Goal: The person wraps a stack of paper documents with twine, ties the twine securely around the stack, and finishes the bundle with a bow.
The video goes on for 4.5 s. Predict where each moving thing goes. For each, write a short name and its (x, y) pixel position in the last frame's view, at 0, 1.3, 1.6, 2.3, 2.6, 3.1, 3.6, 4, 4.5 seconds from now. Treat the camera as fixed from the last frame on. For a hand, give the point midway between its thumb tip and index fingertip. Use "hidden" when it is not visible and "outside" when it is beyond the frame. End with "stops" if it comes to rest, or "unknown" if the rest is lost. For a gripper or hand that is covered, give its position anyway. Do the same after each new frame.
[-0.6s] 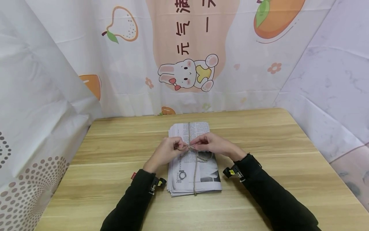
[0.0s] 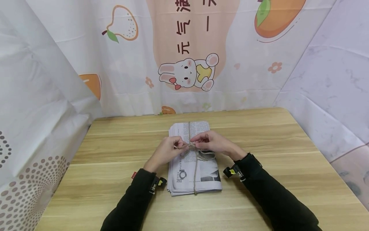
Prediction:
left hand: (186, 150) (187, 154) (186, 155) (185, 155) (183, 156) (186, 157) (181, 154) stops
right hand: (197, 144) (200, 143) (204, 145) (206, 151) (211, 151) (213, 148) (214, 148) (214, 149) (216, 146)

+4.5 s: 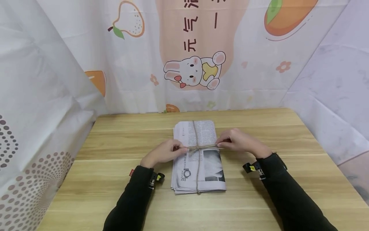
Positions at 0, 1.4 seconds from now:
left hand: (187, 154) (183, 145)
right hand: (221, 146) (228, 143)

